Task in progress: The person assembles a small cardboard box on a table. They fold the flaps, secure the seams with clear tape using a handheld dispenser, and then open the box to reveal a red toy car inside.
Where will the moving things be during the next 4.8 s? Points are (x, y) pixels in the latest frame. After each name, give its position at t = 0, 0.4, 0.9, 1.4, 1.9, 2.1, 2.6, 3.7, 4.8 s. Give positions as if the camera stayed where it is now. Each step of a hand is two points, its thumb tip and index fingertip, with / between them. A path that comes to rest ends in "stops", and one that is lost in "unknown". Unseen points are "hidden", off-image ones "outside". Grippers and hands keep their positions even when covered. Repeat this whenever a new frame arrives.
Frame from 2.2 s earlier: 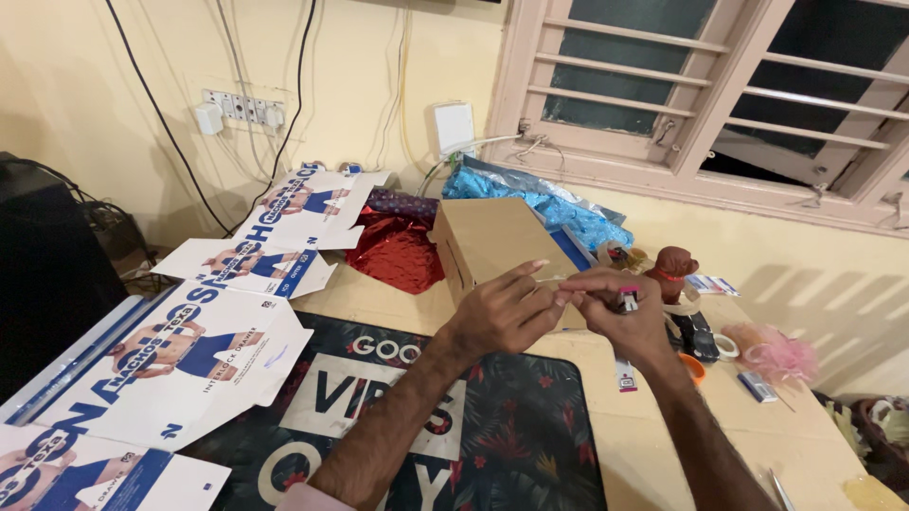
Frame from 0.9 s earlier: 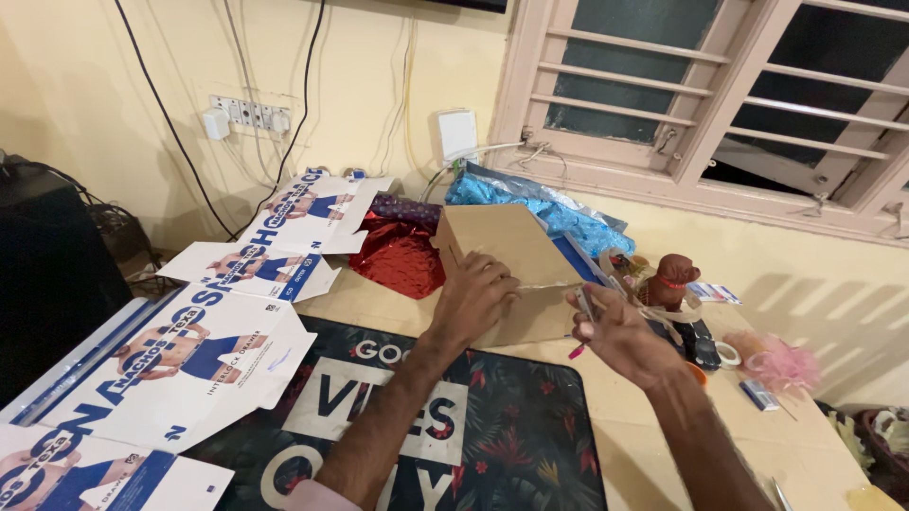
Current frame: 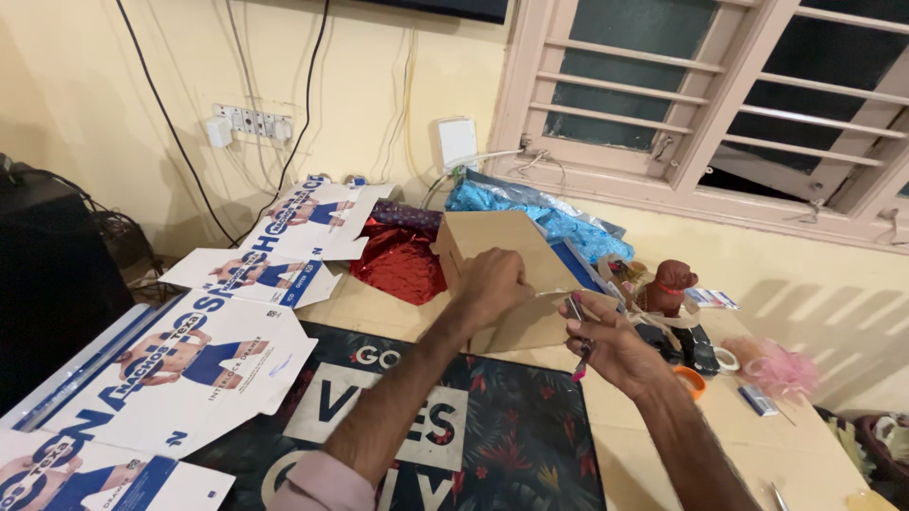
small silver and pink stapler: (581, 335) (582, 337) (579, 340) (580, 338) (580, 342) (581, 343) (580, 344) (592, 346) (557, 306)
left hand: (525, 290)/(516, 283) (523, 285)/(529, 275) (513, 288)/(505, 284) (511, 287)/(503, 289) (508, 290)/(508, 287) (517, 296)/(512, 293) (529, 296)/(517, 284) (412, 244)/(407, 230) (501, 307)/(511, 292)
right hand: (575, 325)/(570, 295) (576, 326)/(571, 297) (570, 331)/(566, 302) (572, 328)/(569, 299) (572, 328)/(565, 301) (570, 328)/(565, 301) (572, 331)/(565, 302) (577, 311)/(570, 295) (544, 324)/(536, 278)

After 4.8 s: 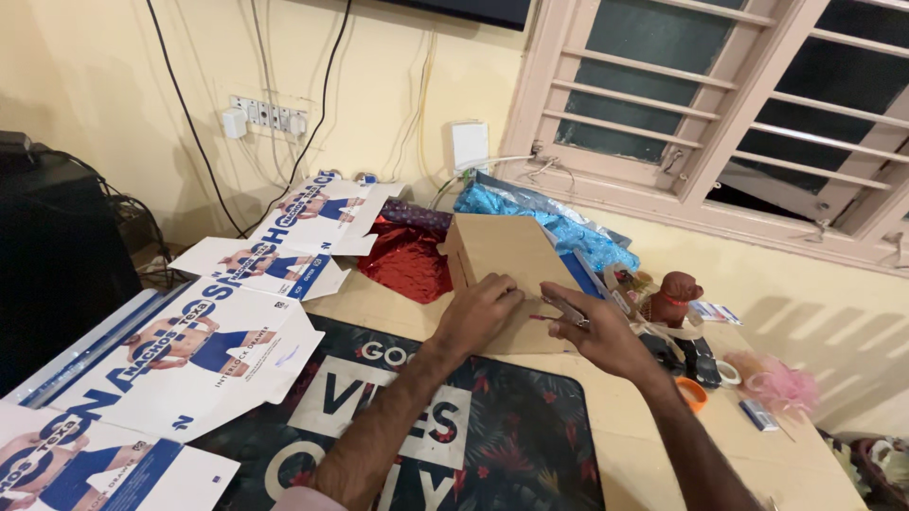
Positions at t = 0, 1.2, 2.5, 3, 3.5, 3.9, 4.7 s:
small silver and pink stapler: (565, 312) (534, 295) (551, 299) (575, 339) (583, 306) stops
left hand: (510, 310)/(520, 296) (512, 306)/(517, 294) (522, 317)/(524, 279) (523, 304)/(527, 298) (515, 302)/(513, 294) (504, 303)/(506, 293) (549, 301)/(551, 297)
right hand: (551, 330)/(546, 284) (535, 308)/(536, 289) (553, 315)/(551, 293) (573, 349)/(573, 333) (581, 319)/(581, 295) (578, 311)/(582, 289) (579, 316)/(579, 283)

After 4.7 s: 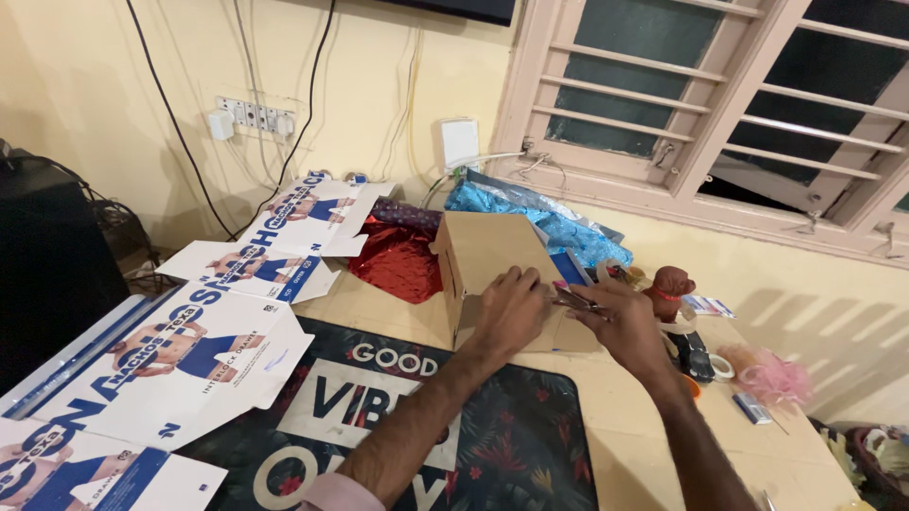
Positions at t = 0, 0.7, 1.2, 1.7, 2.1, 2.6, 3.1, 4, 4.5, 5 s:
small silver and pink stapler: (575, 299) (567, 294) (569, 293) (571, 292) (575, 294) (609, 308) (592, 368) (604, 308) (586, 306) (590, 302)
right hand: (571, 317)/(570, 284) (564, 306)/(559, 287) (567, 303)/(566, 279) (565, 302)/(561, 285) (568, 304)/(559, 288) (605, 321)/(603, 296) (588, 382)/(582, 346) (596, 320)/(598, 297) (581, 320)/(578, 290) (580, 313)/(584, 291)

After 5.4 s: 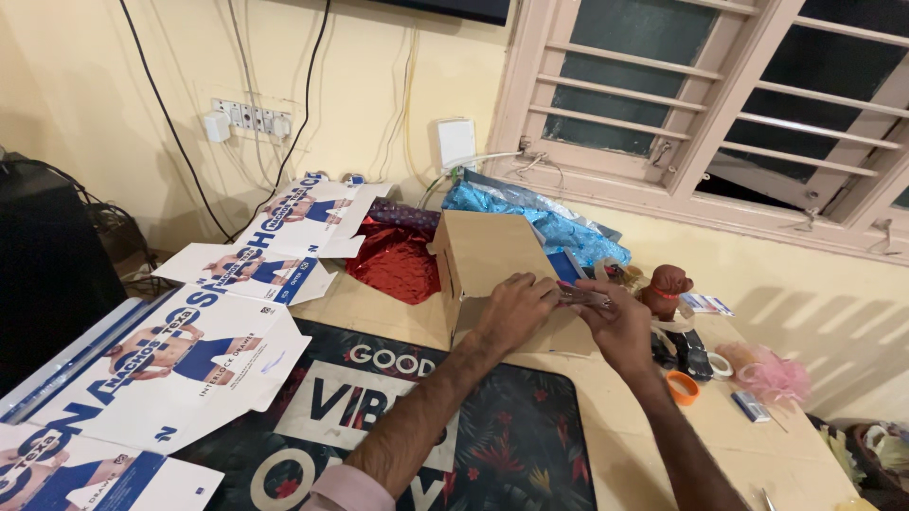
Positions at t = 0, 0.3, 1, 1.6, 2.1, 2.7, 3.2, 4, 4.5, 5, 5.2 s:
brown cardboard box with blue printed interior: (498, 267) (499, 266) (498, 267) (498, 267) (502, 269) (526, 289) (452, 303) (443, 295) (504, 309) stops
small silver and pink stapler: (584, 297) (575, 290) (565, 293) (573, 296) (602, 377) (603, 393) (603, 406) (600, 419) (597, 429) stops
left hand: (547, 306)/(550, 296) (549, 305)/(550, 293) (554, 305)/(551, 290) (536, 306)/(544, 293) (550, 304)/(552, 296) (537, 271)/(540, 275) (386, 283)/(392, 279) (447, 313)/(425, 316) (501, 353)/(489, 345) (493, 356)/(479, 361) (492, 361)/(479, 363)
right hand: (576, 308)/(579, 282) (572, 301)/(574, 275) (570, 302)/(561, 285) (572, 308)/(566, 282) (599, 386)/(583, 350) (593, 393)/(588, 377) (591, 384)/(591, 388) (506, 285)/(519, 265) (582, 304)/(588, 300) (526, 339)/(511, 343) (524, 340)/(514, 347)

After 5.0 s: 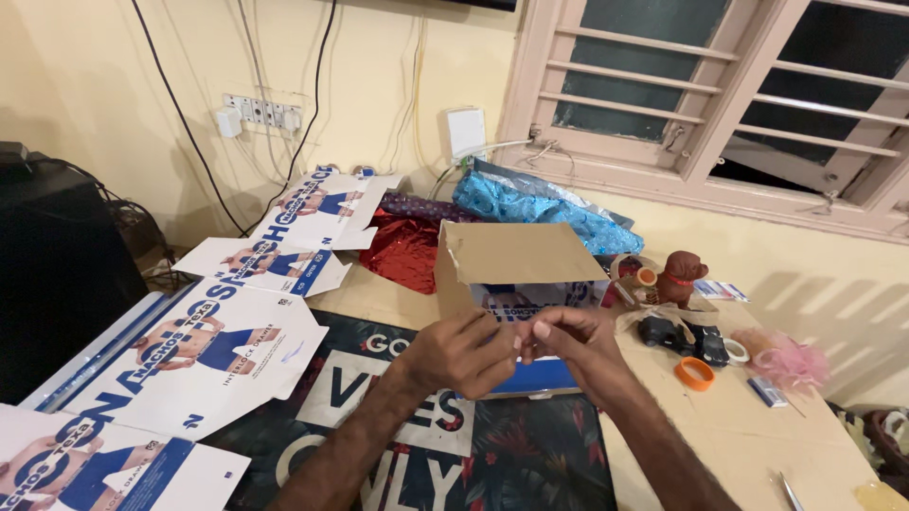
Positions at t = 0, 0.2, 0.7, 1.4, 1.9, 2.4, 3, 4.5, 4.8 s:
left hand: (509, 345)/(496, 350) (508, 350)/(496, 352) (526, 355)/(526, 340) (530, 358)/(527, 341) (539, 357)/(544, 342) (564, 376)/(578, 353) (597, 422)/(609, 400) (472, 296)/(473, 290) (490, 306)/(464, 312)
right hand: (541, 329)/(527, 333) (540, 330)/(530, 337) (547, 335)/(546, 345) (548, 337)/(548, 348) (568, 334)/(559, 346) (598, 357)/(589, 344) (618, 401)/(618, 390) (645, 297)/(636, 299) (578, 333)/(594, 310)

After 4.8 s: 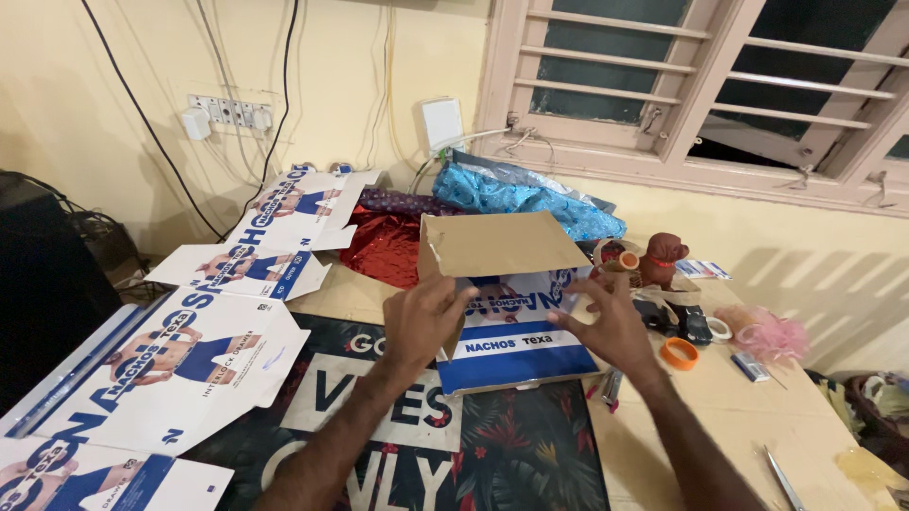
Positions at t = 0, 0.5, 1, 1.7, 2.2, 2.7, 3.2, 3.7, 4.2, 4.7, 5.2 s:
brown cardboard box with blue printed interior: (504, 288) (490, 285) (494, 279) (497, 279) (496, 279) (481, 276) stops
reddish-brown dog figurine: (660, 261) (660, 261) (660, 261) (719, 222) (580, 231) (505, 281) (505, 292) (592, 248) (736, 277) (753, 361) (746, 366)
left hand: (470, 296)/(444, 304) (416, 282)/(405, 271) (425, 283)/(413, 275) (433, 277)/(418, 240) (449, 265)/(435, 245) (440, 256)/(438, 257) (446, 257)/(443, 257) (434, 264)/(428, 263) stops
right hand: (560, 317)/(575, 293) (583, 308)/(582, 300) (661, 253)/(684, 228) (718, 221)/(752, 191) (599, 230)/(615, 201) (509, 296)/(522, 262) (506, 289)/(528, 255) (594, 245)/(635, 217) (732, 265)/(770, 235) (748, 360)/(779, 318) (726, 342)/(751, 315)

